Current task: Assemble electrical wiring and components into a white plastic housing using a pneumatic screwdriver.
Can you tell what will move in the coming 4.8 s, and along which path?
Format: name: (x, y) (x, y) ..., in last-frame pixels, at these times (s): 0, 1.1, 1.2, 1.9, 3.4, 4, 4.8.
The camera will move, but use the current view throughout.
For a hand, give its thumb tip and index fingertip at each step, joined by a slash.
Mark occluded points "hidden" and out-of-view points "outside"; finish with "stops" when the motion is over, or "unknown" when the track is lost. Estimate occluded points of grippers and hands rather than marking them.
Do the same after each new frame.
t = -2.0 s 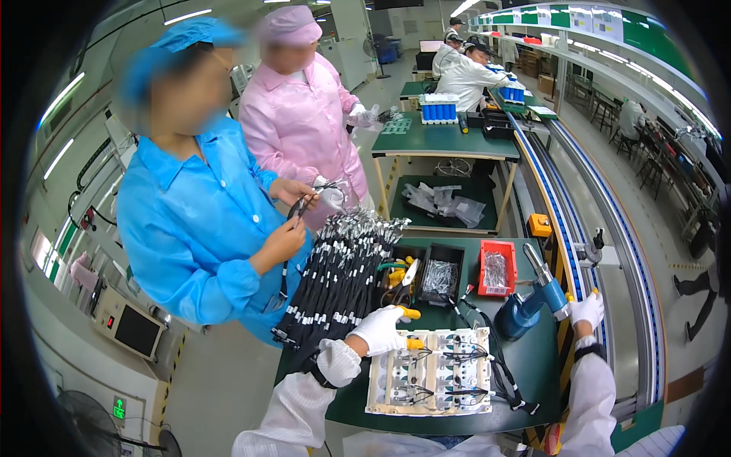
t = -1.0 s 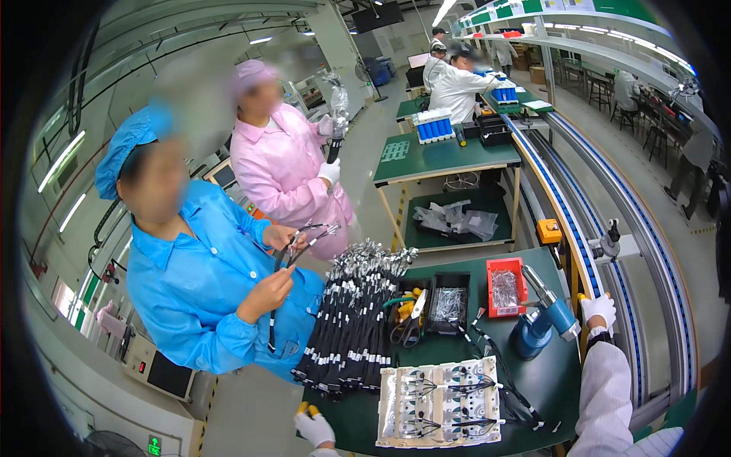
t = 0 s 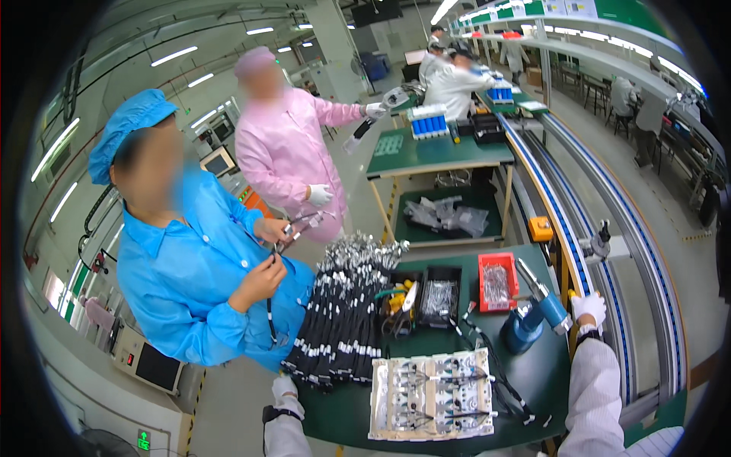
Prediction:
left hand: (284, 374)/(285, 382) (289, 373)/(292, 376) (293, 371)/(295, 375) (289, 379)/(289, 382) (406, 361)/(410, 367) (384, 415)/(384, 409) (385, 390)/(381, 386)
right hand: (575, 297)/(593, 299) (580, 294)/(599, 296) (584, 295)/(603, 297) (583, 301)/(593, 298) (575, 297)/(597, 298) (579, 304)/(580, 305) (577, 294)/(601, 296)

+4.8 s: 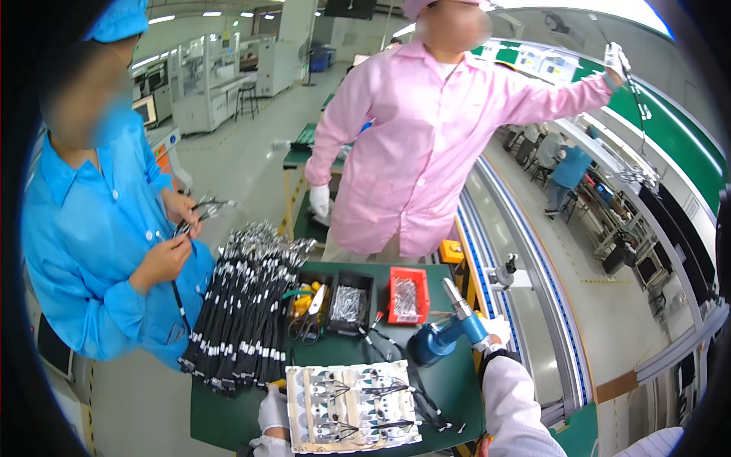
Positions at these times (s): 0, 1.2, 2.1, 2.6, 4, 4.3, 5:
black marker pen: hidden hidden hidden hidden (454, 450) (439, 372) (397, 341)
left hand: (285, 396)/(280, 391) (273, 391)/(292, 394) (277, 392)/(294, 397) (280, 385)/(277, 388) (423, 429)/(433, 428) (308, 439)/(322, 443) outside/(252, 445)
right hand: (478, 315)/(501, 319) (475, 314)/(495, 318) (478, 315)/(496, 315) (479, 316)/(496, 317) (436, 447)/(439, 433) (417, 373)/(420, 359) (371, 358)/(387, 363)

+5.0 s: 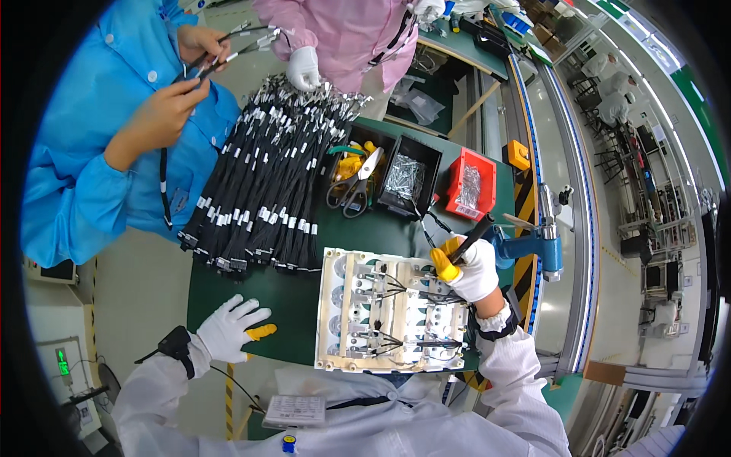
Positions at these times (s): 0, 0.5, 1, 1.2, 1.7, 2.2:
black marker pen: (469, 241) (501, 271) (469, 285) (504, 293) (481, 314) (464, 339)
right hand: (431, 253)/(450, 264) (448, 279)/(467, 287) (430, 290)/(451, 295) (453, 296)/(466, 297) (433, 317)/(448, 320) (427, 345)/(439, 345)

